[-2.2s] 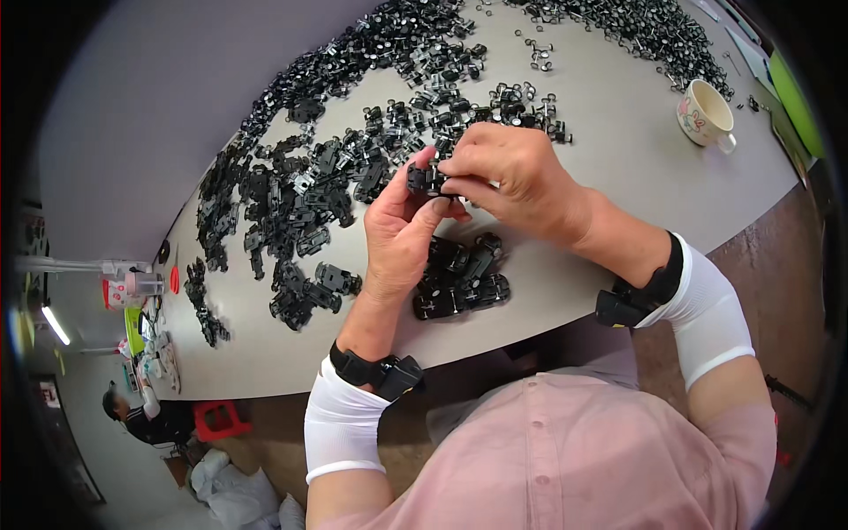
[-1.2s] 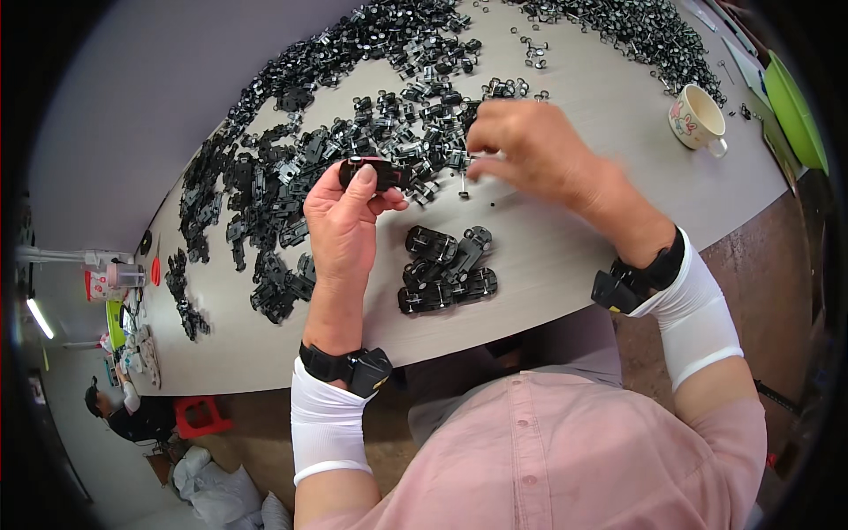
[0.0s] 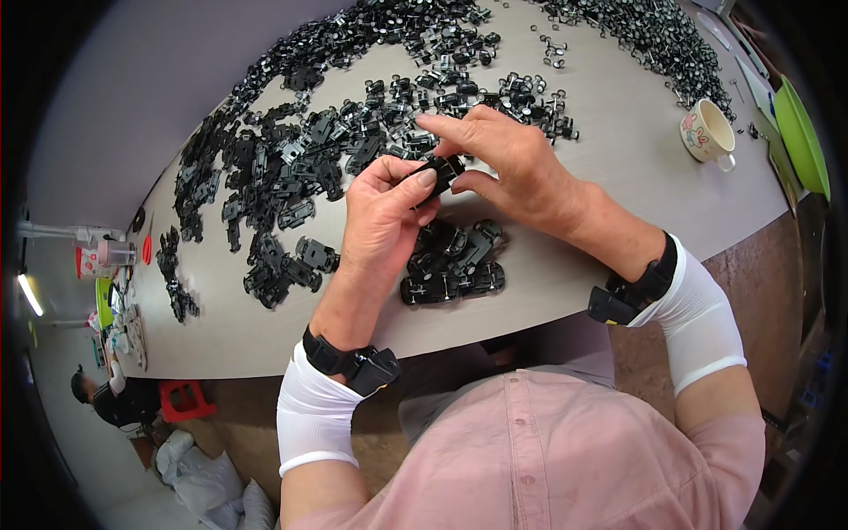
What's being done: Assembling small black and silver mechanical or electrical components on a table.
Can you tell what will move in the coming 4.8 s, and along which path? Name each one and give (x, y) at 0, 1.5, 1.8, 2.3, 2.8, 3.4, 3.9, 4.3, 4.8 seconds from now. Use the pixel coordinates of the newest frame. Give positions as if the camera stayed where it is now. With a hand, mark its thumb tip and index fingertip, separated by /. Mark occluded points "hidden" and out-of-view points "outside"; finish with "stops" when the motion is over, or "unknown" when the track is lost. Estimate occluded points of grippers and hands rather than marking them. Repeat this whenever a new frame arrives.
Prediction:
black toy car chassis: (435, 178) (450, 211) (450, 211) (450, 211) hidden hidden hidden hidden hidden
black toy car chassis: hidden (309, 254) (355, 162) (442, 146) (424, 145) (426, 145) (415, 150) (417, 154) (442, 158)
small motor axle with wheels: hidden hidden hidden hidden hidden hidden hidden (493, 174) (449, 153)
left hand: (427, 170)/(417, 173) (310, 251)/(319, 228) (356, 173)/(360, 154) (428, 159)/(427, 126) (418, 150)/(431, 133) (429, 157)/(417, 115) (414, 153)/(415, 128) (418, 159)/(415, 130) (449, 175)/(435, 123)
right hand: (464, 175)/(428, 121) (466, 191)/(462, 176) (469, 156)/(459, 143) (471, 147)/(469, 137) (463, 179)/(451, 152) (478, 132)/(477, 133) (492, 165)/(502, 148) (490, 168)/(491, 157) (466, 158)/(471, 146)

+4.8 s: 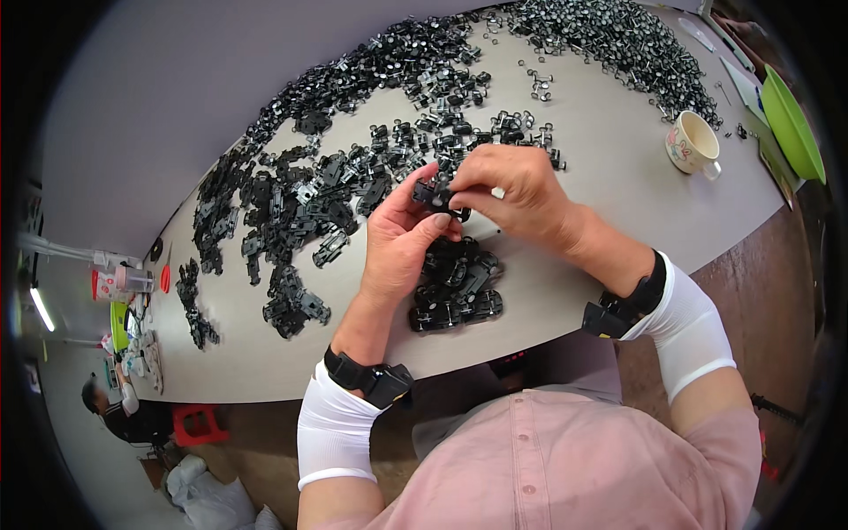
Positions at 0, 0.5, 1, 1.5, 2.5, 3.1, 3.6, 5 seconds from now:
black toy car chassis: (440, 199) (449, 207) (430, 210) (393, 200) (434, 205) (488, 250) (488, 250) hidden
black toy car chassis: hidden hidden hidden hidden hidden (389, 228) (421, 211) (401, 207)
left hand: (447, 214)/(433, 166) (462, 223)/(449, 173) (425, 202)/(430, 195) (384, 188)/(388, 190) (411, 187)/(409, 198) (384, 242)/(377, 222) (422, 228)/(414, 191) (395, 211)/(395, 183)
right hand: (461, 197)/(465, 187) (463, 213)/(471, 210) (491, 167)/(498, 144) (513, 194)/(495, 172) (462, 219)/(461, 194) (491, 229)/(482, 209) (452, 208)/(451, 207) (449, 210)/(450, 204)

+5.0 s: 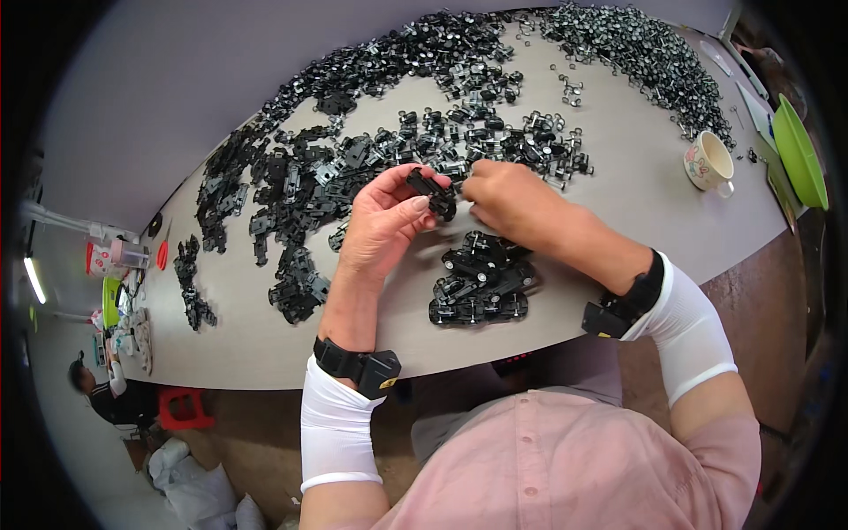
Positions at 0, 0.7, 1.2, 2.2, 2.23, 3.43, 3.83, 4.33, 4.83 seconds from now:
black toy car chassis: (432, 193) (451, 186) (448, 183) (418, 195) (416, 194) (453, 196) (458, 200) hidden hidden
bunch of black chassis with wheels: (481, 280) (481, 280) (481, 280) (481, 280) (481, 280) (481, 280) (481, 280) (495, 281) (509, 361)
left hand: (426, 197)/(427, 169) (451, 199)/(441, 158) (449, 198)/(435, 150) (410, 182)/(405, 156) (407, 180)/(402, 154) (435, 190)/(430, 189) (444, 189)/(442, 188) (498, 333)/(481, 224) (498, 363)/(502, 327)
right hand: (477, 202)/(478, 196) (472, 180)/(471, 169) (470, 184)/(472, 180) (546, 162)/(537, 151) (554, 166)/(543, 154) (479, 205)/(471, 177) (479, 213)/(475, 185) (531, 312)/(483, 216) (522, 370)/(491, 330)

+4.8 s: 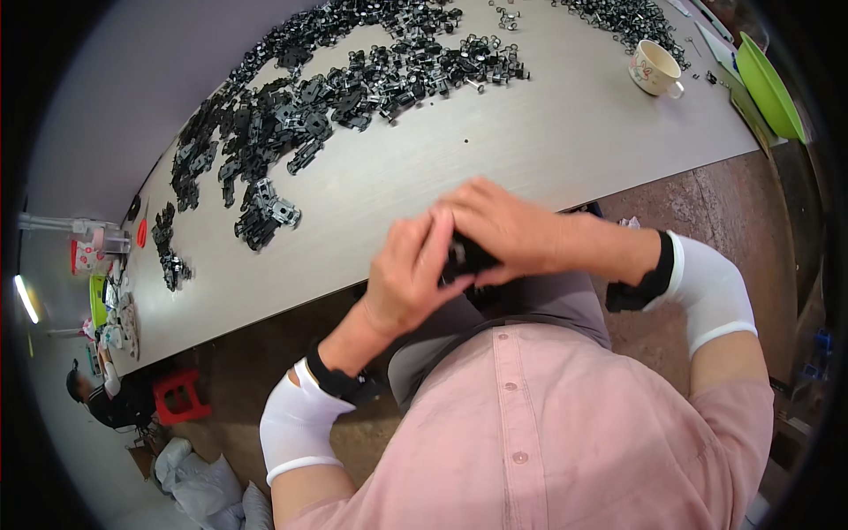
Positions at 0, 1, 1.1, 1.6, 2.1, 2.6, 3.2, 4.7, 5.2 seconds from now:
bunch of bare black chassis plates: (265, 216) (268, 211) (275, 202) (318, 148) (318, 154) (307, 160) stops
black toy car chassis: hidden hidden hidden hidden hidden (315, 138) (339, 102) (391, 116) (375, 97)
small motor axle with wheels: hidden hidden hidden hidden hidden (393, 120) (402, 86) (415, 53) (397, 86)
left hand: (457, 266)/(448, 213) (293, 231)/(255, 199) (300, 217)/(264, 191) (347, 155)/(335, 132) (391, 123)/(383, 114) (330, 140)/(320, 128) (341, 109)/(335, 103) (395, 120)/(381, 119) (374, 100)/(369, 83)
right hand: (485, 274)/(439, 219) (490, 80)/(478, 69) (494, 68)/(483, 56) (487, 94)/(479, 86) (420, 98)/(411, 97) (405, 121)/(394, 114) (404, 81)/(395, 78) (420, 54)/(410, 53) (411, 93)/(402, 85)

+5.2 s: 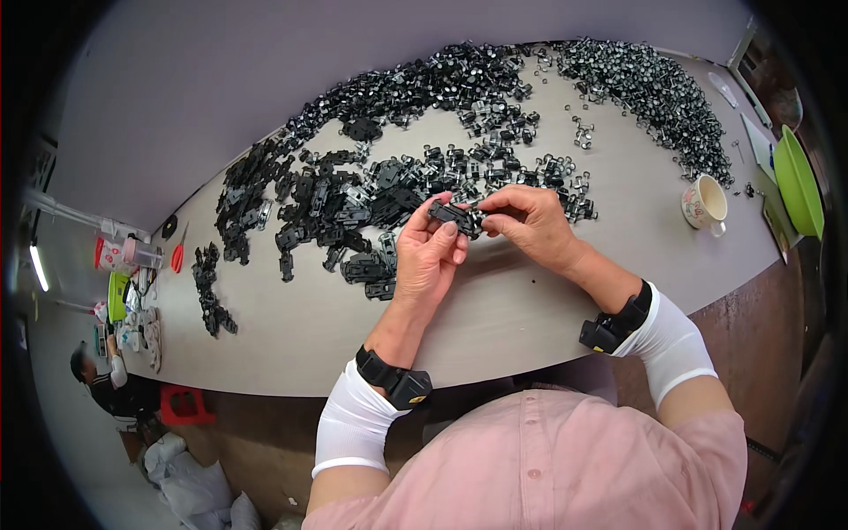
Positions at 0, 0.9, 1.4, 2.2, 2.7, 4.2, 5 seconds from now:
black toy car chassis: (454, 217) (472, 227) (492, 276) (483, 241) (481, 248) (463, 233) (480, 247)
left hand: (455, 223)/(449, 198) (475, 229)/(479, 211) (501, 271)/(501, 260) (488, 251)/(490, 224) (484, 235)/(485, 231) (470, 232)/(462, 229) (482, 250)/(476, 243)
right hand: (489, 221)/(482, 210) (481, 238)/(483, 229) (525, 188)/(522, 181) (514, 255)/(511, 250) (561, 227)/(558, 220) (541, 254)/(547, 231) (538, 253)/(547, 246)

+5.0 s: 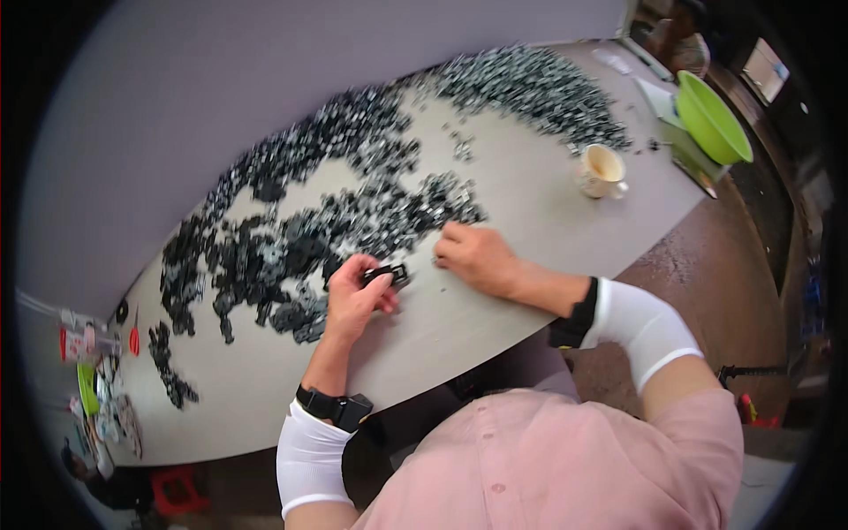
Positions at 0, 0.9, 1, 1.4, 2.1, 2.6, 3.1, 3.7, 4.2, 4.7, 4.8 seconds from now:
black toy car chassis: (386, 276) (390, 277) (392, 277) (389, 274) (404, 298) (402, 305) (372, 282) (378, 225) (354, 189) stops
left hand: (388, 278)/(382, 273) (396, 279)/(388, 271) (396, 277)/(390, 270) (390, 275)/(384, 270) (405, 303)/(401, 294) (407, 309)/(403, 302) (381, 279)/(377, 274) (368, 230)/(378, 229) (343, 190)/(354, 194) stops
right hand: (442, 266)/(448, 257) (442, 248)/(446, 243) (445, 247)/(448, 241) (453, 252)/(452, 247) (474, 297)/(459, 277) (475, 302)/(458, 285) (476, 295)/(465, 284) (392, 227)/(370, 198) (365, 191)/(349, 165) stops

